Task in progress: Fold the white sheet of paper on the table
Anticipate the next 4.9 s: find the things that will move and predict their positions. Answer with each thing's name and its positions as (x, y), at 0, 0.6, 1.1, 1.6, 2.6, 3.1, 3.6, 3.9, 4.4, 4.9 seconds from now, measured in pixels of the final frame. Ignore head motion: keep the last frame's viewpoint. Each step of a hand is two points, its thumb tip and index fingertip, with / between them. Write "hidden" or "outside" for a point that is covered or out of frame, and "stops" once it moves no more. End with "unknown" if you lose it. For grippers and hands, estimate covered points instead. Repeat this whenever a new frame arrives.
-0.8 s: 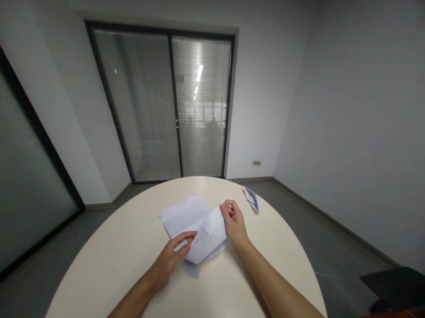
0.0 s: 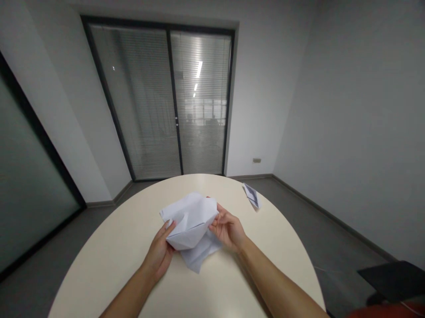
white folded paper sheet: (193, 224) (194, 224) (191, 226) (191, 228) (190, 226) (189, 224) (188, 228) (187, 226) (188, 227) (192, 237)
left hand: (179, 221)/(179, 214) (180, 226)/(184, 221) (177, 231)/(179, 223) (176, 231)/(178, 222) (175, 229)/(175, 222) (171, 225)/(171, 217) (168, 221)/(166, 217) (169, 220)/(167, 217) (167, 221)/(167, 218) (163, 220)/(162, 218)
right hand: (216, 222)/(209, 201) (209, 213)/(205, 209) (207, 210)/(206, 212) (206, 213)/(205, 213) (204, 215)/(203, 214) (212, 209)/(212, 210) (214, 208)/(214, 209) (209, 206)/(212, 209) (212, 206)/(213, 209) (220, 208)/(217, 202)

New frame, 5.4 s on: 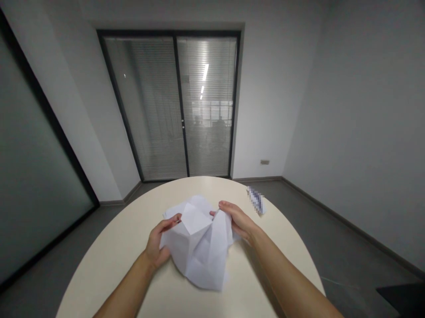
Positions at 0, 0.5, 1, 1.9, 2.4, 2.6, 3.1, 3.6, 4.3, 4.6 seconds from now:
white folded paper sheet: (200, 243) (205, 273) (194, 255) (196, 211) (198, 227) (198, 229) (211, 225) (206, 230) (211, 235) (211, 236)
left hand: (174, 220)/(180, 218) (191, 238)/(197, 237) (165, 219)/(172, 219) (159, 202)/(157, 201) (169, 222)/(171, 212) (178, 225)/(177, 212) (184, 233)/(181, 214) (182, 225)/(189, 218) (194, 240)/(194, 223) (192, 237)/(192, 227)
right hand: (216, 206)/(219, 207) (212, 215)/(215, 215) (224, 207)/(224, 203) (235, 197)/(235, 197) (224, 227)/(218, 228) (226, 224)/(219, 225) (237, 215)/(228, 215) (225, 237)/(218, 239) (226, 220)/(227, 214) (227, 222)/(226, 215)

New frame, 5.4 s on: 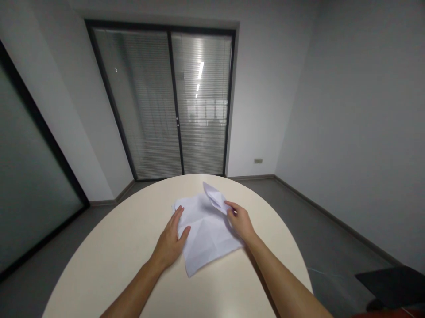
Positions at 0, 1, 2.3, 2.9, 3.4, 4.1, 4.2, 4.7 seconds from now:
white folded paper sheet: (216, 200) (199, 218) (211, 241) (203, 226) (203, 224) (204, 221) (203, 220) (216, 234)
left hand: (187, 226)/(183, 209) (183, 219)/(186, 218) (200, 236)/(198, 240) (190, 218)/(188, 219) (190, 219)/(190, 219) (177, 212)/(174, 211) (176, 211)/(173, 212) (197, 230)/(195, 238)
right hand: (229, 209)/(224, 202) (217, 212)/(215, 212) unknown

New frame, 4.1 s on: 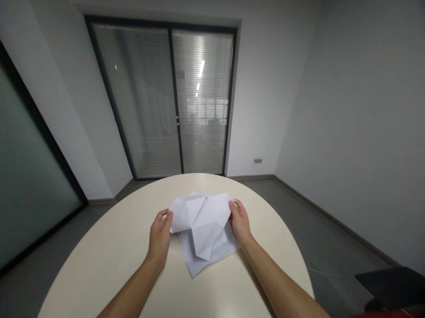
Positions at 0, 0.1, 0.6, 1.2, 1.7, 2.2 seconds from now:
white folded paper sheet: (202, 221) (201, 220) (214, 235) (204, 211) (203, 217) (214, 189)
left hand: (175, 211)/(172, 211) (174, 211)/(171, 211) (195, 230)/(192, 238) (175, 215)/(179, 210) (165, 205)/(164, 206) (181, 185)/(180, 184)
right hand: (229, 201)/(229, 203) (229, 201)/(229, 202) (227, 202)/(214, 207) (228, 200)/(223, 196) (230, 199)/(230, 195) (238, 195)/(232, 190)

